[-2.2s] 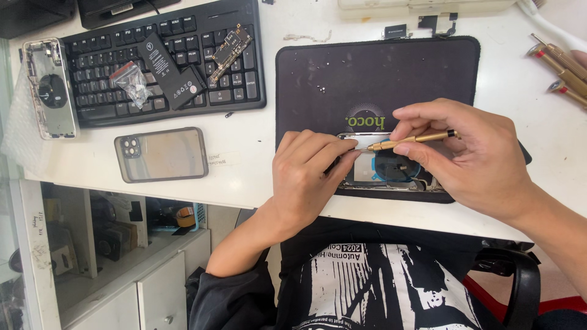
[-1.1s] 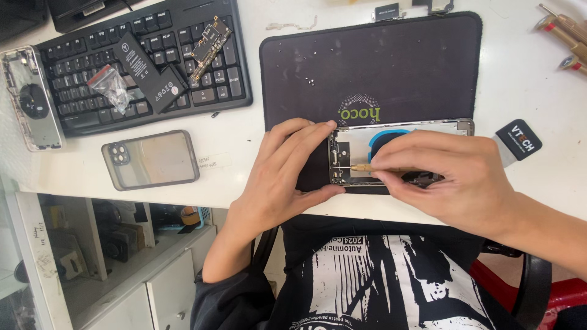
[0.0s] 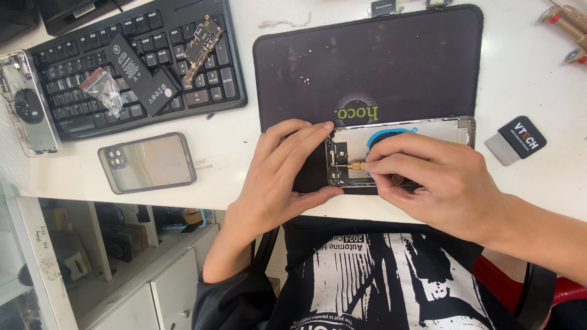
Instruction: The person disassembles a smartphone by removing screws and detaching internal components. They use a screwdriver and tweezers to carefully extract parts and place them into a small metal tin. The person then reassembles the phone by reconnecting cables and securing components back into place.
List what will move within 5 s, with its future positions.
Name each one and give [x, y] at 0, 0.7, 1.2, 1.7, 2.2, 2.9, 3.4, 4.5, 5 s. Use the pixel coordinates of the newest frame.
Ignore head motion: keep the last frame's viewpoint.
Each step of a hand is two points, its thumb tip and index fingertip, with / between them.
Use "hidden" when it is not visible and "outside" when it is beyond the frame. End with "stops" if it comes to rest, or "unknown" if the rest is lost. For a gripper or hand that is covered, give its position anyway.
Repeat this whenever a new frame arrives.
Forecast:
right hand: [375, 179]/[373, 168] [374, 180]/[371, 167] [373, 179]/[370, 168] [367, 179]/[361, 167] [366, 178]/[355, 161] [371, 178]/[355, 156] [371, 176]/[355, 155] [355, 168]/[354, 148] [355, 172]/[354, 152]

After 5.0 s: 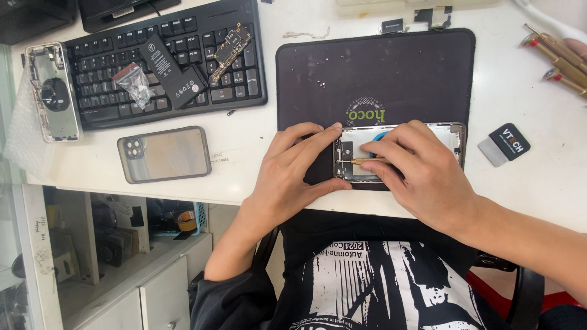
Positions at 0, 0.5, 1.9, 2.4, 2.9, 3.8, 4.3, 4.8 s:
open smartphone chassis with blue-edged coil: [400, 154] [396, 157] [411, 130] stops
gold precision screwdriver with black cap: [376, 162] [386, 159] hidden hidden hidden hidden [557, 110] [557, 110]
gold metal tin base with tiny screws: hidden hidden hidden hidden hidden [169, 290] [272, 299] [345, 252]
black tin lid with round window and gold interior: hidden hidden hidden hidden hidden [167, 288] [283, 289] [348, 246]
left hand: [346, 189]/[338, 127] [345, 192]/[335, 132] [189, 214]/[184, 220] [104, 202]/[82, 212] [46, 241]/[53, 255] [183, 328]/[134, 274] [232, 317]/[252, 243] [291, 239]/[321, 190]
right hand: [365, 168]/[365, 150] [384, 169]/[387, 149] unknown

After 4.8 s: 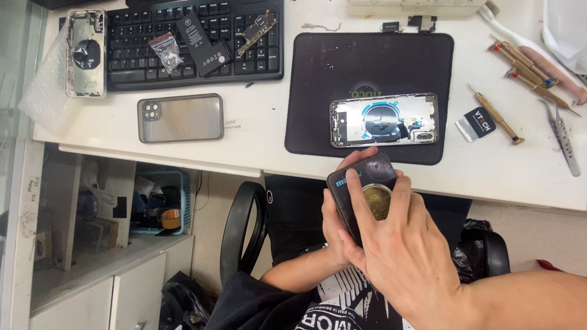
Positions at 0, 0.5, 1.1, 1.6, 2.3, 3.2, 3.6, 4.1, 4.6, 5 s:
open smartphone chassis with blue-edged coil: [383, 120] [383, 120] [383, 120] [383, 120] [383, 120] [383, 120] [383, 120] [451, 114] stops
gold metal tin base with tiny screws: [370, 211] [389, 289] [379, 268] [382, 250] [355, 187] [324, 110] [327, 103] stops
black tin lid with round window and gold interior: [374, 205] [397, 285] [420, 273] [427, 247] [352, 197] [320, 112] [322, 105] stops
left hand: [324, 187]/[358, 154] [367, 241]/[395, 237] [371, 241]/[392, 214] [374, 216]/[399, 194] [352, 158]/[354, 130] [299, 153]/[302, 76] [301, 144]/[315, 72] [384, 151]/[399, 136] [388, 156]/[399, 142] [391, 154]/[389, 141]
right hand: [347, 231]/[357, 170] [369, 251]/[379, 237] [412, 251]/[424, 250] [455, 209]/[436, 196] [407, 138]/[394, 127] [520, 131]/[537, 107] [478, 149]/[478, 127] [422, 153]/[417, 142] [417, 159]/[418, 146] [417, 162]/[415, 147]

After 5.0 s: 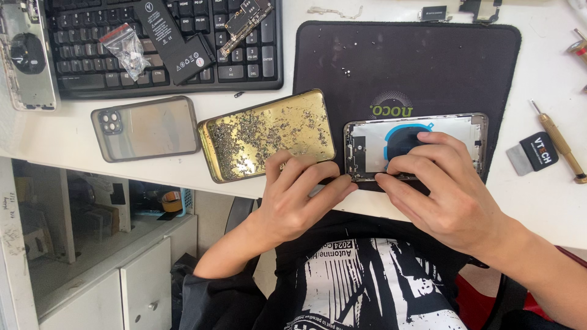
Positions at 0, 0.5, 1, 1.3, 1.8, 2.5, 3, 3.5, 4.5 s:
open smartphone chassis with blue-edged coil: [415, 148] [415, 149] [408, 147] [415, 153] [427, 132] [430, 132] [419, 133] [434, 119] [434, 119]
gold precision screwdriver with black cap: [559, 143] [559, 143] [559, 143] [559, 143] [567, 145] outside [586, 69] [392, 129] [343, 126]
left hand: [352, 190]/[347, 179] [342, 197]/[353, 179] [343, 190]/[351, 180] [358, 198]/[360, 188] [409, 190]/[403, 150] [439, 235]/[428, 168] [391, 203]/[393, 179] [330, 191]/[323, 178] [311, 167]/[299, 143]
right hand: [384, 194]/[379, 180] [386, 191]/[380, 181] [417, 189]/[416, 174] outside [585, 170]/outside outside [549, 86]/outside [381, 136]/[418, 70] [344, 142]/[342, 94]

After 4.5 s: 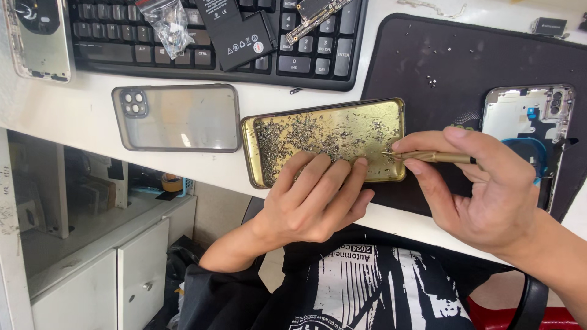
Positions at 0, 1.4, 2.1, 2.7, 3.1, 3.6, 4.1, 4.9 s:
left hand: [367, 187]/[360, 159] [368, 177]/[361, 168] [376, 180]/[369, 168] [369, 182]/[368, 171] stops
right hand: [415, 165]/[446, 117] [418, 154]/[460, 124] [443, 154]/[482, 98] [439, 156]/[476, 101] [435, 160]/[471, 103] [436, 162]/[473, 111] [435, 161]/[474, 113] [433, 164]/[470, 115]

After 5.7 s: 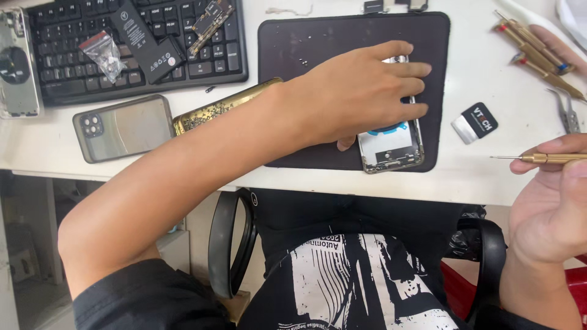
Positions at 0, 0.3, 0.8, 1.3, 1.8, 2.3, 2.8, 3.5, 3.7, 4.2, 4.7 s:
open smartphone chassis with blue-edged coil: [387, 116] [415, 134] [422, 156] [421, 148] [416, 146] [413, 148] [412, 149] [415, 150] [413, 152] [413, 153] [417, 149]
gold precision screwdriver with black cap: [550, 159] [576, 162] [565, 188] [473, 166] [468, 166] [458, 182] [453, 169] [451, 163] [452, 163] [452, 165] [463, 169]
left hand: [344, 138]/[424, 105] [389, 175]/[435, 114] [427, 190]/[442, 130] [428, 188]/[440, 129] [428, 192]/[439, 128] [426, 188]/[432, 127] [424, 189]/[431, 127] [421, 186]/[433, 126] [419, 189]/[430, 129] [419, 191]/[429, 128] [427, 188]/[415, 127]
right hand: [553, 160]/[537, 155] [579, 166]/[557, 164] [538, 178]/outside [464, 177]/[493, 175] [459, 172]/[485, 173] [439, 176]/[444, 180] [437, 192]/[436, 176] [444, 179]/[447, 159] [447, 178]/[453, 159] [454, 178]/[457, 160] [460, 206]/[469, 193]

